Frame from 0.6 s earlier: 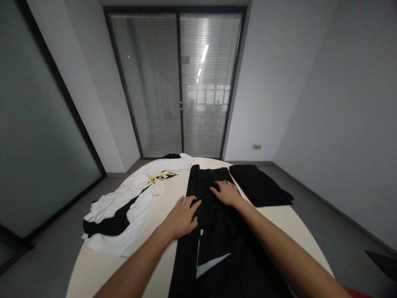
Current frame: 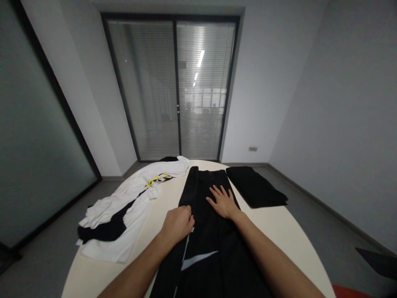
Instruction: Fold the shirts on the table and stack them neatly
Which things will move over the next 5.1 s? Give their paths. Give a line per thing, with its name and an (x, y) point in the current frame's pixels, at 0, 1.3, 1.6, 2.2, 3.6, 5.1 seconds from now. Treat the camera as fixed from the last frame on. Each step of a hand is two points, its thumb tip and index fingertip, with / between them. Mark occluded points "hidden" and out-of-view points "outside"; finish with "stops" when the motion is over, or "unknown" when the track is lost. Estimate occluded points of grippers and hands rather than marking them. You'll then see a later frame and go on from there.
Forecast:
black T-shirt with white logo: (208, 236) (217, 237) (220, 239) stops
left hand: (192, 216)/(190, 217) (202, 249)/(215, 251) (206, 269)/(213, 272) (215, 297)/outside (219, 277)/(219, 228) (216, 253)/(222, 221)
right hand: (206, 197)/(209, 188) (214, 200)/(211, 194) (214, 199)/(211, 192) (215, 203)/(213, 193) (214, 202)/(213, 197) (207, 196)/(208, 193)

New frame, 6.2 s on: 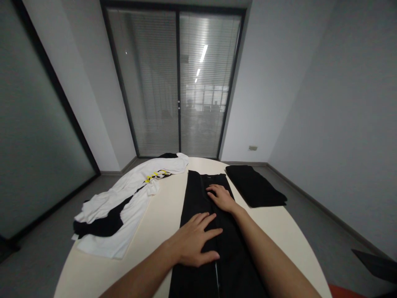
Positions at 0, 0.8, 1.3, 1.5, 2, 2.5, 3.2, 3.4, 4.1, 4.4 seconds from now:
black T-shirt with white logo: (217, 232) (209, 219) (213, 221) (214, 224) (213, 229) (208, 228) (209, 218) (209, 218) (211, 218) (210, 213)
right hand: (209, 194)/(206, 191) (192, 170)/(195, 172) (192, 176)/(190, 173) (193, 182)/(192, 176) (214, 185)/(215, 186) (217, 200)/(218, 195) (215, 235)/(210, 218) (216, 229)/(211, 211) (217, 230)/(215, 219) (218, 229)/(218, 235)

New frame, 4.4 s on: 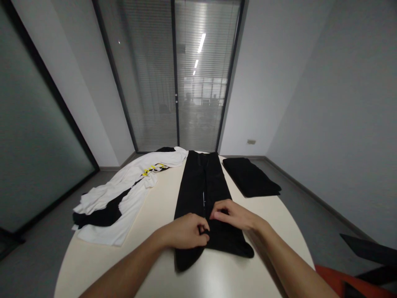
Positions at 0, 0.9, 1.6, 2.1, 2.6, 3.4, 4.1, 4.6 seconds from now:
black T-shirt with white logo: (205, 202) (205, 191) (205, 199) (204, 199) (205, 205) (206, 216) (208, 224) (209, 217)
left hand: (207, 240)/(209, 239) (197, 221)/(199, 194) (192, 202)/(196, 207) (190, 194)/(194, 194) unknown
right hand: (212, 216)/(213, 222) (213, 199)/(211, 199) (216, 201)/(213, 201) (229, 209)/(220, 189) (229, 217)/(219, 197) (225, 215)/(217, 200) (224, 215)/(216, 198) (220, 200)/(219, 184)

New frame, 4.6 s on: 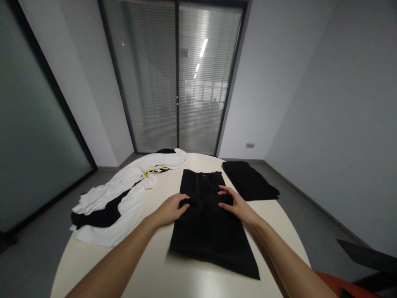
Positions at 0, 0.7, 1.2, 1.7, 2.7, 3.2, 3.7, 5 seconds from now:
black T-shirt with white logo: (208, 219) (208, 232) (210, 241) (209, 241) (209, 241) (208, 239) (208, 240) (209, 237)
left hand: (188, 205)/(192, 202) (188, 199)/(190, 198) (190, 213)/(192, 211) (187, 223)/(188, 220) (188, 198)/(192, 194) (186, 190)/(187, 182) (182, 191)/(184, 186) (196, 206)/(196, 193)
right hand: (220, 203)/(219, 186) (223, 200)/(220, 186) (219, 213)/(218, 205) (220, 224)/(226, 215) (223, 204)/(219, 202) (220, 193)/(217, 183) (225, 194)/(225, 192) (221, 193)/(220, 181)

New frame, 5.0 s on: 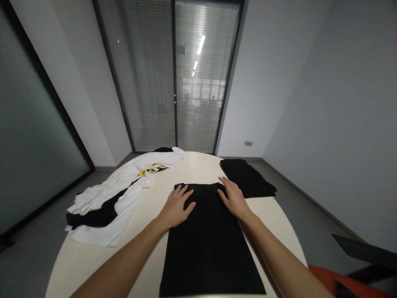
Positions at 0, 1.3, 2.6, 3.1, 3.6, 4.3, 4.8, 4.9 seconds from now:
black T-shirt with white logo: (207, 235) (210, 227) (209, 244) (208, 245) (206, 236) (204, 231) (200, 218) (201, 218)
left hand: (194, 204)/(193, 192) outside/(248, 268) (178, 194)/(179, 185) (178, 201)/(180, 195) (177, 184)/(176, 178) (179, 182)/(179, 179) stops
right hand: (218, 191)/(218, 179) (216, 198)/(213, 189) (221, 196)/(221, 189) (221, 197)/(220, 193) (225, 186)/(222, 182) (226, 185)/(225, 182) stops

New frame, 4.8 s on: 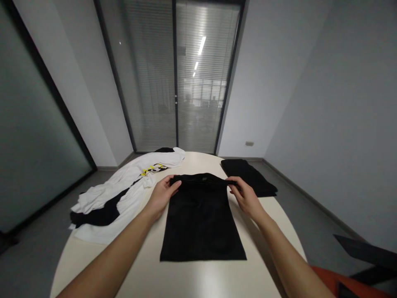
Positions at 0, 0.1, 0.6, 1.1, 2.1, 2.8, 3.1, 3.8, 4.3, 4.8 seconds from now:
black T-shirt with white logo: (201, 217) (202, 217) (202, 232) (201, 211) (201, 214) (201, 210) (198, 213) (200, 210) (201, 212) (200, 214)
left hand: (182, 181)/(180, 177) (182, 183)/(180, 180) (167, 223)/(171, 213) (178, 218)/(181, 212) (178, 204)/(173, 194) (183, 199)/(179, 192) (179, 200)/(174, 192) (172, 205)/(175, 196) (175, 217)/(178, 217) (188, 228)/(193, 200)
right hand: (229, 185)/(226, 181) (229, 185)/(226, 179) (237, 224)/(234, 217) (229, 218)/(227, 213) (219, 201)/(219, 191) (214, 205)/(209, 194) (202, 226)/(196, 211) (202, 221)/(198, 220) (206, 232)/(198, 200) (206, 210)/(203, 193)

